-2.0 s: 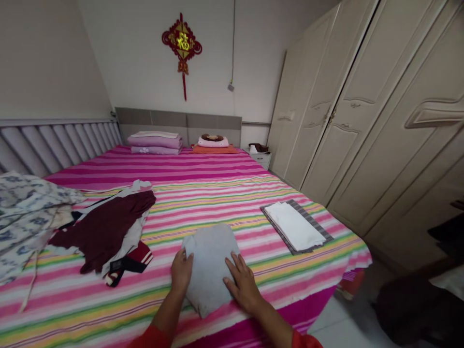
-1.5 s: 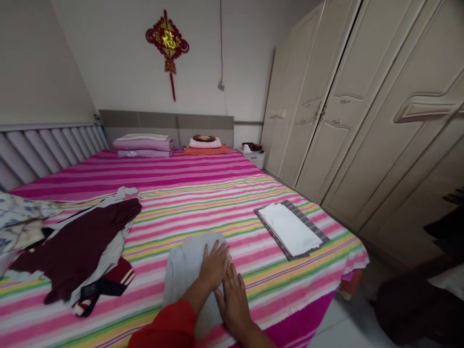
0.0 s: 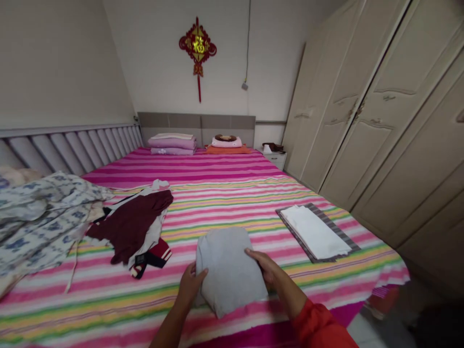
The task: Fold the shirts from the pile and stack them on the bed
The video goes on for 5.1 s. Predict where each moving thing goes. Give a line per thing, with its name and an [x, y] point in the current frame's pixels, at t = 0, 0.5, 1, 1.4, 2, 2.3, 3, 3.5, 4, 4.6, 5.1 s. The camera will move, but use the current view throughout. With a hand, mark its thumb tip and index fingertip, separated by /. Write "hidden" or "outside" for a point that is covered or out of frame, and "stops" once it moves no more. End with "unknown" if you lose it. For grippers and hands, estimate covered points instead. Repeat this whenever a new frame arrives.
light gray folded shirt: [230, 271] [247, 268] [349, 190] [320, 222] [319, 223] [317, 226] [319, 233] stops
maroon shirt: [132, 222] [132, 222] [132, 222] [132, 222] [132, 222] [132, 222] [132, 222] [132, 222] [227, 273] [233, 279] [247, 338]
left hand: [206, 271]/[198, 265] [197, 249]/[195, 248] [204, 252]/[201, 245] [203, 252]/[201, 247] [202, 253]/[201, 248] [201, 255]/[201, 249] [177, 252]/[177, 245] [122, 243]/[125, 242] [270, 329]/[282, 322] [201, 280]/[199, 281] unknown
right hand: [247, 254]/[241, 258] [261, 262]/[255, 262] [351, 192]/[342, 182] [308, 237]/[301, 224] [290, 216]/[289, 210] [287, 220]/[288, 213] [249, 270]/[258, 258] [248, 270]/[257, 257] [236, 309]/[232, 296] [286, 312]/[284, 313] [363, 290]/[328, 267]

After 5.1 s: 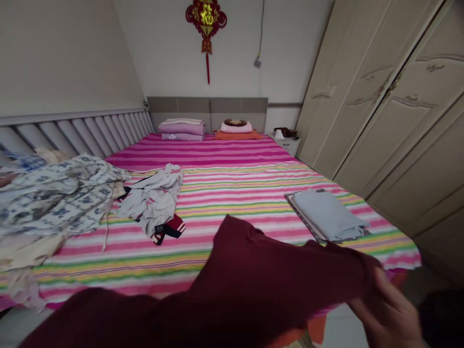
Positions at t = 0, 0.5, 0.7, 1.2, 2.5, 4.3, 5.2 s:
maroon shirt: [250, 290] [248, 239] [260, 176] [239, 230] [232, 236] [239, 226] [240, 227]
right hand: [364, 259]/[331, 240] [316, 177]/[308, 184] [336, 137]/[324, 141] [275, 254]/[275, 253] [274, 240]/[277, 243] [283, 243]/[283, 243] [289, 254]/[289, 257]

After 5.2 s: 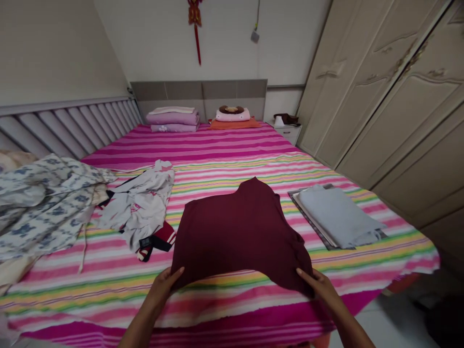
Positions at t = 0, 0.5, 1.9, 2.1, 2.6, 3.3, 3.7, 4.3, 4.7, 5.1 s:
left hand: [186, 267]/[184, 263] [169, 273]/[168, 272] [186, 203]/[183, 206] [206, 208]/[206, 205] [206, 210]/[206, 204] [206, 210]/[207, 205] [227, 219]/[227, 211] [194, 220]/[192, 212] [209, 246]/[210, 235] [170, 270]/[168, 256]
right hand: [297, 267]/[296, 268] [321, 275]/[321, 274] [295, 227]/[297, 225] [275, 207]/[271, 199] [283, 193]/[279, 192] [257, 202]/[259, 196] [246, 234]/[245, 223] [249, 230]/[249, 220] [264, 237]/[262, 226] [303, 257]/[306, 246]

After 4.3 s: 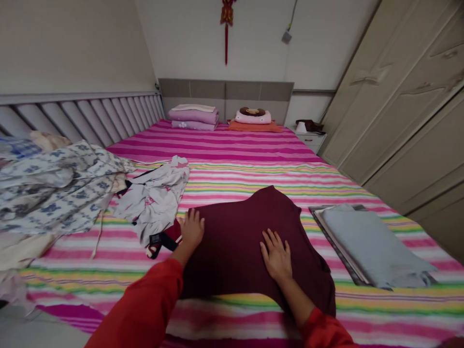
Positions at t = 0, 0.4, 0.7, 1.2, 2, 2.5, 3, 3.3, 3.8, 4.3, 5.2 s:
maroon shirt: [246, 246] [247, 246] [246, 250] [248, 249] [248, 245] [245, 223] [240, 215] [239, 214] [242, 214] [250, 227] [251, 250]
left hand: [205, 222]/[203, 214] [218, 254]/[219, 241] [176, 272]/[175, 256] [192, 279]/[188, 283] [184, 277]/[182, 273] [184, 226]/[188, 222] [189, 206]/[193, 202] [206, 223]/[206, 216] [187, 229]/[197, 220] unknown
right hand: [262, 243]/[262, 232] [278, 254]/[276, 240] [323, 287]/[327, 273] [320, 312]/[329, 327] [332, 272]/[335, 272] [302, 203]/[304, 205] [286, 187]/[283, 188] [284, 213]/[282, 206] [297, 224]/[289, 218] [346, 211]/[346, 216] [337, 285]/[328, 286]

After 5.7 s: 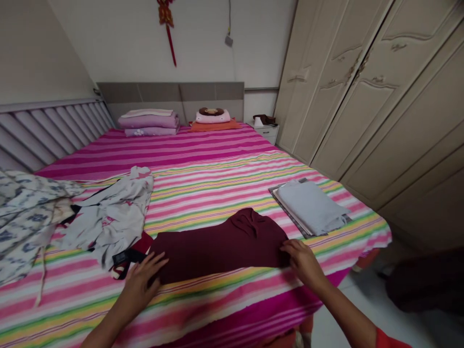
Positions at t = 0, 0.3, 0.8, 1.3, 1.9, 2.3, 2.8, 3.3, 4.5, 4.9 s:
left hand: [158, 275]/[169, 261] [212, 244]/[216, 241] [215, 244]/[221, 239] [215, 244]/[221, 240] [215, 244]/[221, 239] [215, 244]/[221, 239] [215, 244]/[222, 239] [214, 244]/[221, 239] [197, 247]/[199, 235] [155, 253]/[154, 242]
right hand: [292, 255]/[278, 251] [267, 227]/[254, 223] [268, 200]/[261, 197] [251, 212]/[249, 205] [262, 195]/[263, 187] [250, 226]/[241, 223] [249, 218]/[245, 211] [254, 226]/[252, 218] [241, 241]/[240, 229] [276, 231]/[281, 223]

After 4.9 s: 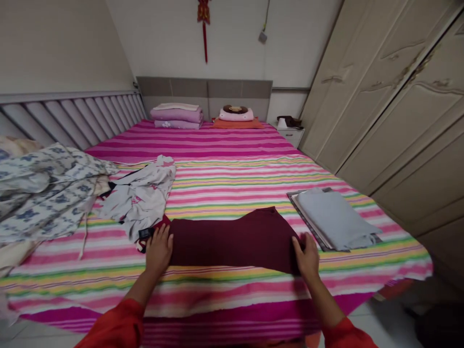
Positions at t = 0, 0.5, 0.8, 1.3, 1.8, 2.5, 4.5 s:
maroon shirt: [233, 242] [231, 239] [227, 240] [211, 238] [209, 240] [202, 236] [181, 241]
left hand: [173, 235]/[172, 225] [252, 268]/[250, 243] [256, 261]/[248, 236] [218, 225]/[227, 226] [218, 233]/[216, 230] [250, 222]/[255, 217] unknown
right hand: [291, 236]/[297, 229] [288, 244]/[291, 246] [283, 236]/[283, 233] [222, 248]/[223, 229] [239, 250]/[238, 236] [237, 257]/[234, 240] [179, 243]/[182, 228]

